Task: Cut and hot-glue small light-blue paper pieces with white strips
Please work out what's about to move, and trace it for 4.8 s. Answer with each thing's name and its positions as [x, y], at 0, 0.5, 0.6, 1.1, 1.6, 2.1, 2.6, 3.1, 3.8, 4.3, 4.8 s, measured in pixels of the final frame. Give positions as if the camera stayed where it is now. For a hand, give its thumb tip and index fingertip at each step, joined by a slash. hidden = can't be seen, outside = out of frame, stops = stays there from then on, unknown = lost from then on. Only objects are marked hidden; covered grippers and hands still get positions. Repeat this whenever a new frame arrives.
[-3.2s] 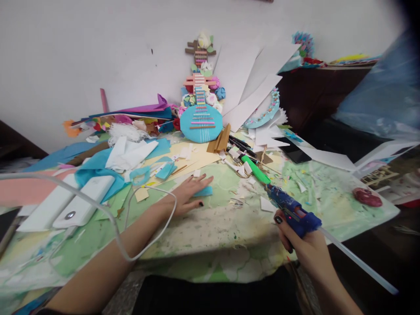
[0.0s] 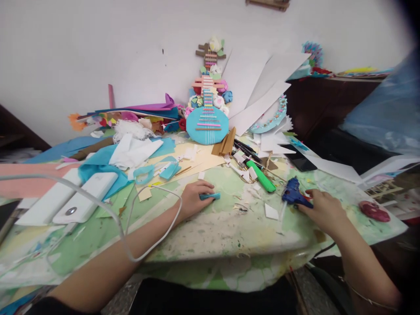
small folded light-blue paper piece: [211, 196] [208, 187] [207, 187] [208, 185] [207, 187] [208, 186] [210, 184] [208, 185] [213, 183] [213, 183] [209, 186]
left hand: [213, 197]/[216, 195] [214, 191]/[211, 188] [215, 190]/[210, 187] [212, 186]/[208, 183] [212, 191]/[211, 177] [212, 192]/[217, 177] [211, 194]/[218, 183] [210, 197]/[219, 188] [209, 189]/[215, 178] [209, 189]/[214, 181] [210, 188]/[213, 182]
right hand: [300, 201]/[304, 194] [215, 191]/[212, 185] [214, 190]/[212, 186] [217, 184]/[219, 182] [217, 187]/[220, 181] [217, 186]/[217, 183] [218, 184]/[218, 181] [218, 185]/[218, 184] [220, 183]/[220, 176] [220, 183]/[220, 179] [216, 187]/[217, 184]

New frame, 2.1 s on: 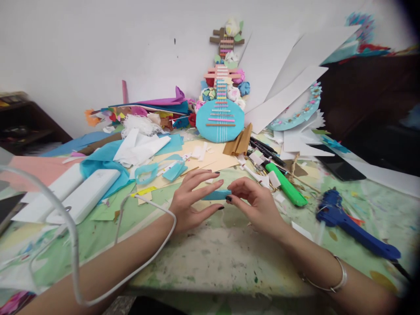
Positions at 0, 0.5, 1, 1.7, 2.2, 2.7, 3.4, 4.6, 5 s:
left hand: [221, 204]/[229, 185] [220, 205]/[230, 193] [219, 209]/[231, 199] [217, 198]/[226, 185] [217, 198]/[225, 189] [219, 197]/[224, 190] [218, 196]/[219, 185] [215, 198]/[219, 199] [215, 201]/[220, 199]
right hand: [228, 196]/[229, 192] [230, 193]/[230, 189] [230, 195]/[230, 192] [232, 192]/[233, 183] [233, 193]/[233, 187] [227, 197]/[228, 193] [227, 198]/[231, 192] [232, 199]/[228, 193] [325, 203]/[323, 189]

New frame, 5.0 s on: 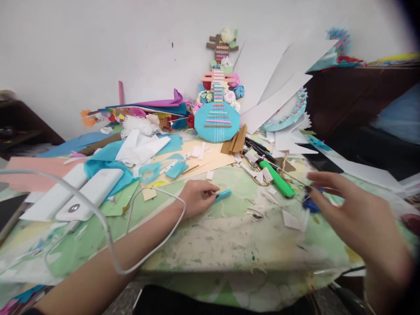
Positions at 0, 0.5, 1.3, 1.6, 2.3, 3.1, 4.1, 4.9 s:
blue hot glue gun: [312, 201] [322, 206] [259, 220] [255, 216] [252, 214] [259, 215] [325, 211] [325, 211]
right hand: [307, 191]/[306, 180] [328, 214]/[329, 203] [248, 219]/[253, 233] [247, 217]/[256, 233] [246, 218]/[247, 222] [250, 220]/[256, 229] [246, 199]/[241, 188] [231, 198]/[227, 193]

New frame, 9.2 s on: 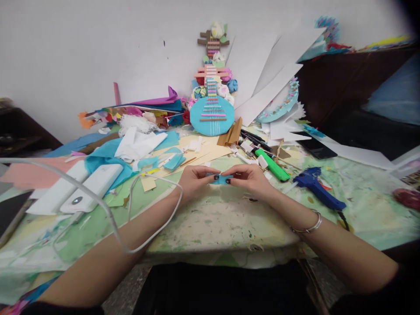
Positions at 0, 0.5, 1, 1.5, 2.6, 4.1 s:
small folded light-blue paper piece: [222, 179] [219, 177] [220, 179] [222, 177] [212, 166] [205, 165]
left hand: [220, 177]/[221, 174] [218, 179]/[220, 173] [218, 178]/[217, 176] [219, 174]/[217, 174] [219, 169]/[219, 171] [213, 174]/[211, 170]
right hand: [228, 182]/[223, 177] [226, 179]/[227, 174] [227, 179]/[226, 174] [227, 178]/[229, 174] [237, 166]/[235, 164] [250, 156]/[247, 158]

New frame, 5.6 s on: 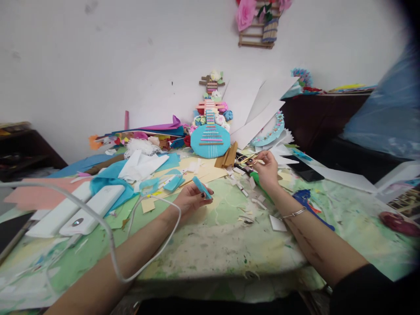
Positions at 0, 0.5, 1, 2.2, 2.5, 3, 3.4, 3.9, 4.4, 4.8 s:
gold-handled scissors: hidden [233, 174] [224, 188] [224, 196] [223, 196] [223, 196] [223, 196] [223, 197] [222, 188] [224, 189]
left hand: [208, 195]/[206, 192] [206, 189]/[205, 187] [203, 184]/[204, 186] [208, 188]/[208, 189] [208, 188]/[208, 190] [208, 187]/[208, 189] [208, 188]/[208, 189] [208, 188]/[208, 190] [206, 187]/[205, 188] [205, 186]/[204, 184]

